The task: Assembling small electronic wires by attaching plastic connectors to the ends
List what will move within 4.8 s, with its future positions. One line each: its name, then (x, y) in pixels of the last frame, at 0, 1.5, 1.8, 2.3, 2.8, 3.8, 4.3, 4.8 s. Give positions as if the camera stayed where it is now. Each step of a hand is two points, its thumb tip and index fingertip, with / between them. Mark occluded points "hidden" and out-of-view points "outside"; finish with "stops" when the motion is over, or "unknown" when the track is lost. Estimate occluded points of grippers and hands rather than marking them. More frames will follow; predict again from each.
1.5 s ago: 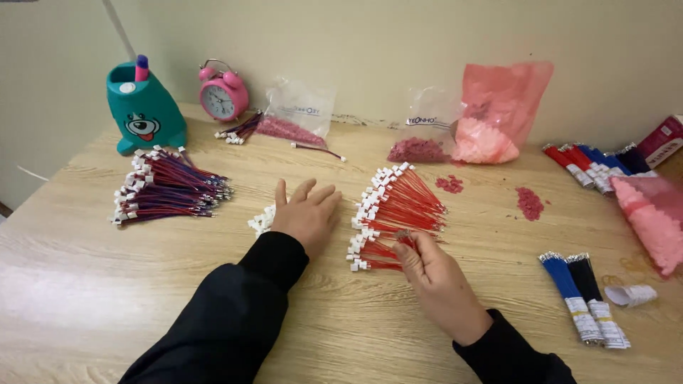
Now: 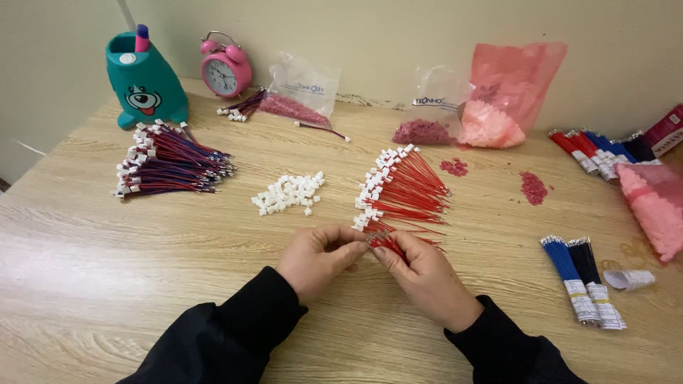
bundle of red wires: (388, 244) (402, 243) (402, 243) (401, 244) (399, 248) (400, 234) (394, 247) (392, 246)
left hand: (366, 247)/(368, 244) (357, 246)/(362, 228) (356, 249)/(360, 232) (358, 252)/(358, 229) (363, 252)/(360, 232) (327, 224)/(332, 215) (329, 230)/(325, 229) (368, 248)/(369, 246)
right hand: (377, 251)/(374, 253) (380, 250)/(379, 250) (380, 249)/(379, 254) (380, 251)/(379, 254) (383, 251)/(390, 261) (391, 239)/(394, 242) (380, 250)/(382, 256) (377, 251)/(377, 256)

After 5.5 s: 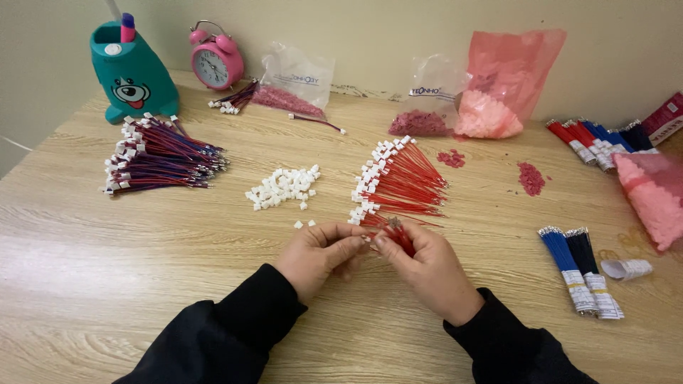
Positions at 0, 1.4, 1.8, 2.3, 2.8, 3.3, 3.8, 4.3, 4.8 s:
bundle of red wires: (400, 236) (392, 247) (421, 220) (418, 235) (392, 236) (398, 242) stops
white plastic connector: (365, 240) (365, 243) (358, 245) (344, 250) stops
left hand: (361, 241)/(367, 237) (362, 240)/(369, 241) (356, 233)/(359, 235) (294, 221)/(297, 209) (320, 225)/(314, 221) (367, 240)/(371, 242) (352, 238)/(363, 230) (354, 238)/(358, 232) (355, 245)/(358, 229)
right hand: (377, 242)/(372, 241) (375, 251)/(374, 253) (403, 218)/(396, 227) (399, 234)/(385, 246) (375, 241)/(378, 252) stops

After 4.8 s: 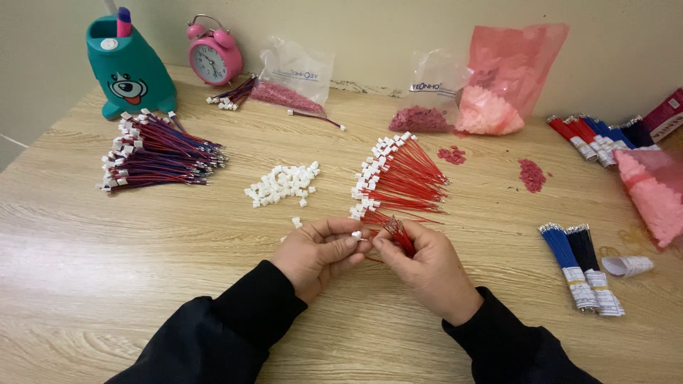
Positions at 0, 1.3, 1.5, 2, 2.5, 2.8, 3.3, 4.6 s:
bundle of red wires: (400, 236) (424, 217) (408, 222) (397, 234) (399, 241) (396, 241) (401, 239) (403, 240)
left hand: (355, 243)/(358, 226) (339, 228)/(350, 207) (294, 223)/(297, 211) (305, 227)/(305, 227) (335, 225)/(343, 223) (361, 243)/(362, 242) (364, 242)/(364, 246) (354, 238)/(365, 231)
right hand: (376, 242)/(375, 246) (408, 216)/(400, 215) (397, 227)/(397, 232) (382, 237)/(373, 234) (380, 240)/(377, 244) stops

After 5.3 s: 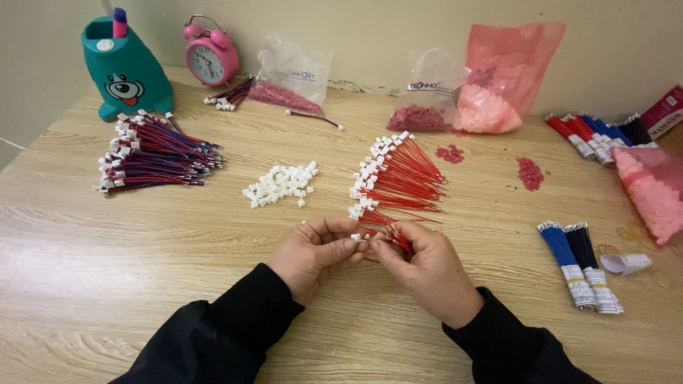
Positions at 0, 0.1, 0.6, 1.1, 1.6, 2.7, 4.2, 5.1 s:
bundle of red wires: (399, 241) (400, 242) (394, 247) (415, 228) (400, 225) (388, 245) (395, 243) (394, 245)
left hand: (354, 245)/(354, 227) (354, 245)/(354, 226) (362, 249)/(360, 233) (362, 244)/(361, 236) (301, 233)/(298, 219) (352, 244)/(357, 238) (353, 246)/(358, 231) (351, 243)/(353, 233)
right hand: (375, 246)/(378, 249) (373, 247)/(380, 252) (374, 252)/(382, 260) (401, 219)/(389, 223) (391, 229)/(390, 236) (371, 249)/(369, 247) (375, 244)/(374, 251) (372, 247)/(366, 246)

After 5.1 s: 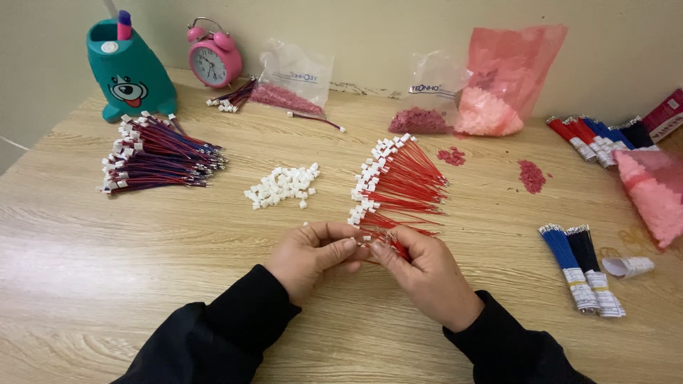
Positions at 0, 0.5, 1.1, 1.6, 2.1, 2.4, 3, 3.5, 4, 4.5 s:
bundle of red wires: (396, 246) (395, 244) (394, 247) (396, 247) (396, 250) (394, 251) (391, 253) (409, 223) (394, 235) (388, 244)
white plastic connector: (356, 243) (352, 234) (356, 237) (356, 238) (359, 242) (361, 241) (351, 247) (342, 252) (342, 252) hidden
left hand: (353, 245)/(355, 234) (344, 237)/(351, 227) (349, 239)/(350, 229) (349, 241)/(356, 229) (354, 244)/(362, 233) (354, 244)/(362, 233) (363, 244)/(369, 238) (294, 205)/(297, 192) (318, 229)/(313, 228) (365, 249)/(366, 247)
right hand: (374, 249)/(368, 248) (375, 248)/(364, 241) (373, 248)/(366, 247) (374, 249)/(366, 245) (375, 249)/(379, 260) (378, 255)/(380, 256) (373, 251)/(373, 259) (401, 225)/(398, 221) (380, 239)/(388, 254) (375, 246)/(374, 255)

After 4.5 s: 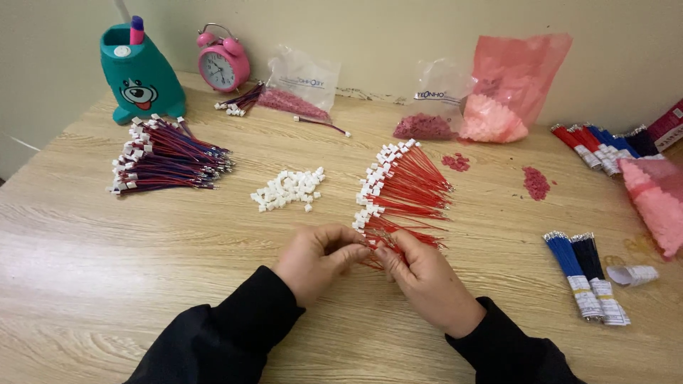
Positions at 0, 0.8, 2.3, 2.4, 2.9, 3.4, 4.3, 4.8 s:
bundle of red wires: (392, 247) (404, 242) (409, 246) (409, 246) (407, 246) (403, 251) (434, 221) (403, 233)
left hand: (369, 252)/(370, 250) (368, 244)/(370, 246) (357, 242)/(362, 232) (357, 245)/(361, 231) (359, 248)/(362, 234) (367, 249)/(370, 236) (299, 206)/(305, 195) (315, 206)/(306, 212)
right hand: (379, 250)/(378, 258) (382, 244)/(382, 255) (383, 250)/(385, 253) (383, 250)/(386, 254) (383, 251)/(381, 255) (382, 250)/(386, 260) (419, 218)/(417, 223) (391, 239)/(384, 240)

